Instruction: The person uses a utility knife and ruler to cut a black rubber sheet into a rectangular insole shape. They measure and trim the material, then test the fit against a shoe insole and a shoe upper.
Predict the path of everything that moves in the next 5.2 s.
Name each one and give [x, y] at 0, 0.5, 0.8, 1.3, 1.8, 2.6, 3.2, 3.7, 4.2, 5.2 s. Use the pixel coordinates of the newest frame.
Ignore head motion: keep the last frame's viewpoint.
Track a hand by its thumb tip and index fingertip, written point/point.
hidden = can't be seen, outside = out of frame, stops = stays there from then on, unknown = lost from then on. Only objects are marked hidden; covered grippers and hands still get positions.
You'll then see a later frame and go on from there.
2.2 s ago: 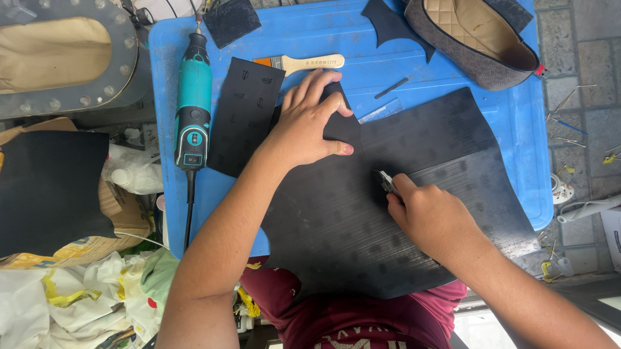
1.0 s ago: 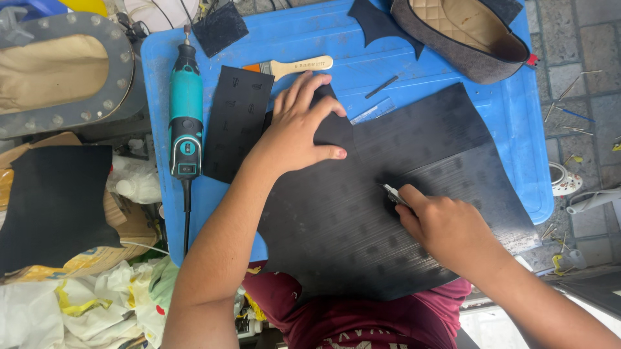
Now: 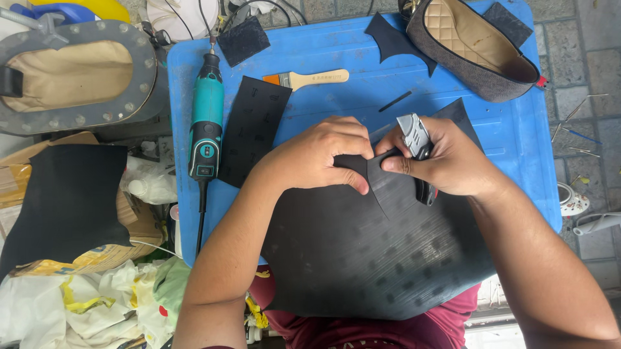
folding utility knife: [419, 153] [411, 151] [412, 144] [414, 137] [426, 145] [426, 234] [421, 229] [444, 219] [410, 186] [451, 149]
large black rubber sheet: [369, 228] [368, 229] [367, 231] [368, 237] [370, 239] stops
rectangular black rubber piece with markings: [252, 129] [252, 129] [252, 129] [252, 129] [252, 129] [252, 129] [252, 129] [252, 129] [252, 129] [393, 157]
plain black rubber piece: hidden hidden hidden hidden hidden [450, 143] [500, 79] [407, 120] [354, 145] [354, 145]
left hand: [366, 197]/[366, 162] [375, 193]/[353, 163] [375, 186]/[352, 164] [358, 205]/[343, 190] [358, 194]/[369, 159] [403, 185]/[392, 172] [492, 36]/[477, 35] [372, 148]/[370, 130] [267, 175]/[249, 157] [342, 172]/[337, 175]
right hand: [382, 166]/[404, 158] [377, 161]/[399, 150] [380, 151]/[401, 142] [381, 141]/[399, 133] [397, 145]/[424, 138] [428, 256]/[429, 249] [423, 251]/[388, 248] [421, 240]/[415, 226] [392, 195]/[400, 169] [432, 144]/[426, 134]

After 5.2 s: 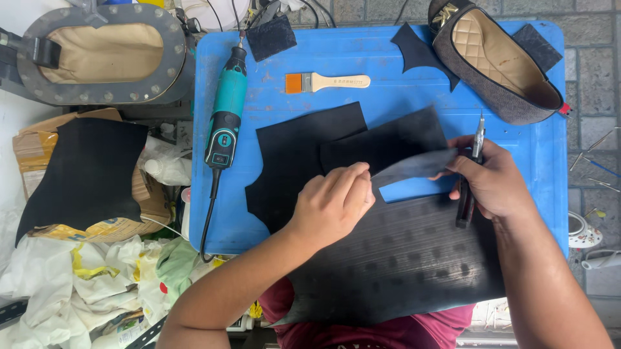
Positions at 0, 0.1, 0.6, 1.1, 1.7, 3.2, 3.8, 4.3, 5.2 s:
folding utility knife: [473, 167] [479, 177] [478, 179] [593, 193] [486, 150] [508, 167] stops
large black rubber sheet: [374, 247] [374, 247] [374, 247] [373, 239] [98, 304] [146, 209] stops
rectangular black rubber piece with markings: [412, 167] [411, 174] [403, 173] [525, 135] [403, 132] [358, 128] [356, 184] [353, 174] [353, 174]
plain black rubber piece: [383, 143] [413, 140] [424, 135] [436, 130] hidden [364, 87] [358, 72] [369, 55] [382, 55]
clear plastic ruler: [407, 137] [407, 137] [407, 137] [407, 137] [407, 137] [407, 137] [407, 137] [407, 137] [372, 187]
left hand: [361, 174]/[356, 176] [361, 163]/[356, 161] [366, 150]/[362, 129] [364, 117]/[340, 98] [18, 230]/[25, 240] [347, 134]/[351, 101] [355, 207]/[356, 190] [318, 101]/[319, 85] [362, 168]/[369, 166]
right hand: [453, 159]/[449, 149] [461, 165]/[456, 152] [450, 172]/[459, 158] [588, 149]/[602, 131] [458, 135]/[465, 115] [413, 135]/[415, 112] [407, 72]/[414, 67] [403, 78]/[417, 65] [436, 169]/[435, 160]

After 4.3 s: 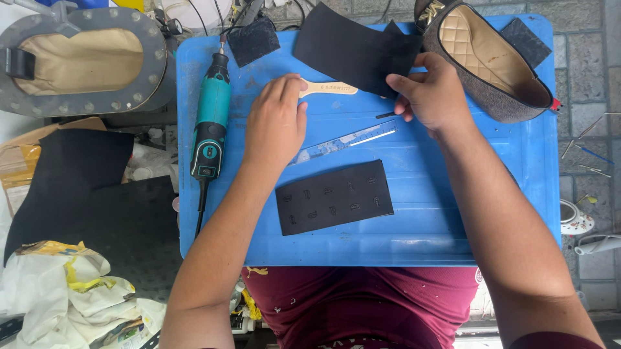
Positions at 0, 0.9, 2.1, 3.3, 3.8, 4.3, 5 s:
plain black rubber piece: [354, 53] [372, 51] stops
clear plastic ruler: [342, 142] [368, 183] [389, 177] [385, 180] [389, 177] [390, 176] [373, 158]
left hand: [305, 104]/[304, 87] [353, 172]/[360, 170] [387, 206]/[372, 194] [390, 211]/[385, 146] [395, 211]/[389, 147] [393, 212]/[387, 143] [383, 195]/[366, 130]
right hand: [391, 75]/[405, 61] [428, 168]/[427, 159] [397, 203]/[395, 181] [402, 197]/[404, 165] [405, 201]/[404, 175] [404, 199]/[403, 171] [394, 184]/[394, 165]

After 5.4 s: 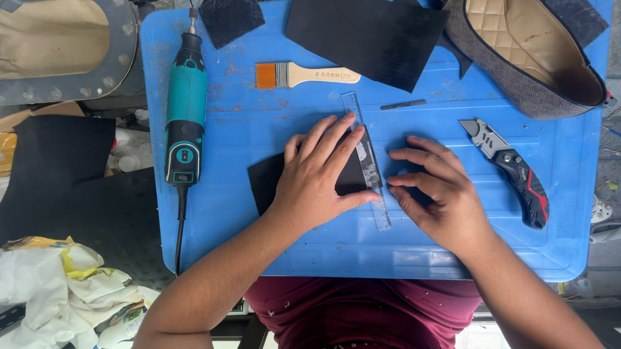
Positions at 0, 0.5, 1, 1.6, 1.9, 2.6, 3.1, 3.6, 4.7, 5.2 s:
folding utility knife: [510, 167] [510, 167] [510, 167] [510, 167] [510, 167] [482, 134] [429, 168] [414, 155] [373, 142] [370, 141]
left hand: [378, 205]/[360, 131] [378, 205]/[359, 132] [378, 205]/[358, 133] [380, 204]/[359, 141] [377, 188]/[361, 141] [375, 180]/[360, 152] [376, 189]/[359, 151] [375, 189]/[361, 147] [370, 188]/[356, 145] [367, 186]/[354, 141]
right hand: [392, 195]/[391, 183] [386, 198]/[385, 187] [387, 202]/[385, 192] [384, 208]/[378, 189] [385, 207]/[380, 188] [474, 176]/[483, 152] [416, 190]/[429, 163] [401, 149]/[403, 153] [371, 155]/[387, 164] [368, 158]/[386, 168]

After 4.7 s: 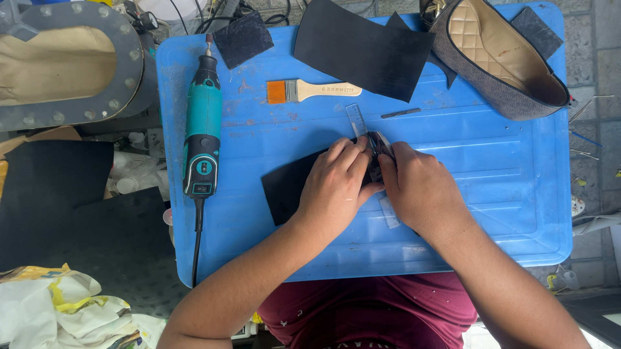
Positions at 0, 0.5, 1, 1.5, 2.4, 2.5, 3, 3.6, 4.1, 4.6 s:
folding utility knife: [379, 148] [375, 147] [373, 147] [373, 151] [375, 160] [375, 163] [378, 172] [380, 179] [381, 183] [383, 187]
left hand: [381, 190]/[366, 150] [377, 189]/[364, 147] [358, 170]/[360, 147] [357, 169]/[359, 147] [357, 170]/[359, 149] [357, 170]/[358, 152] [372, 180]/[358, 151] stops
right hand: [382, 158]/[396, 166] [378, 162]/[394, 170] [376, 169]/[393, 168] [376, 170]/[393, 172] [376, 179]/[393, 183] [376, 180]/[393, 186] [381, 190]/[395, 194] [382, 198]/[398, 204] [384, 204]/[400, 209] [384, 208]/[400, 215]

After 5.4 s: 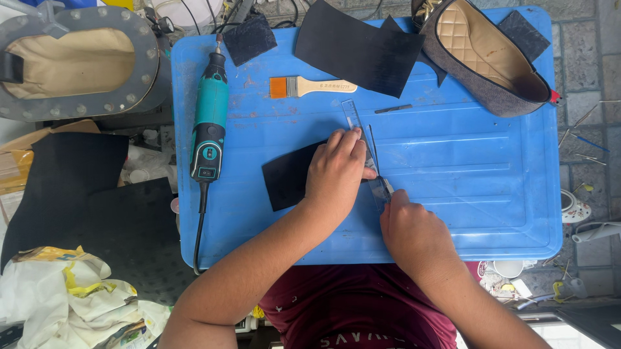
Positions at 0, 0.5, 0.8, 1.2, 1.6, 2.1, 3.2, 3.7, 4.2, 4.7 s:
folding utility knife: [387, 187] [388, 190] [388, 190] [389, 192] [392, 194] [451, 190] hidden [453, 185] stops
rectangular black rubber piece with markings: [295, 174] [295, 174] [295, 174] [295, 174] [295, 174] [295, 174] [333, 171] [340, 193] [319, 181] [313, 183]
clear plastic ruler: [366, 159] [366, 159] [366, 157] [366, 156] [366, 154] [351, 150] [273, 137] stops
left hand: [376, 174]/[359, 146] [376, 174]/[360, 145] [377, 175]/[360, 144] [377, 175]/[361, 144] [374, 177]/[362, 141] [358, 169]/[327, 125] [358, 192]/[331, 138] [348, 188]/[340, 171] [348, 174]/[342, 146] [331, 215]/[341, 153]
right hand: [387, 207]/[401, 215] [387, 210]/[401, 218] [387, 210]/[401, 218] [389, 211]/[402, 219] [390, 213]/[404, 219] [439, 204]/[462, 182] [391, 174]/[387, 155] [384, 220]/[377, 191] [458, 123]/[469, 93] [514, 84]/[528, 71]

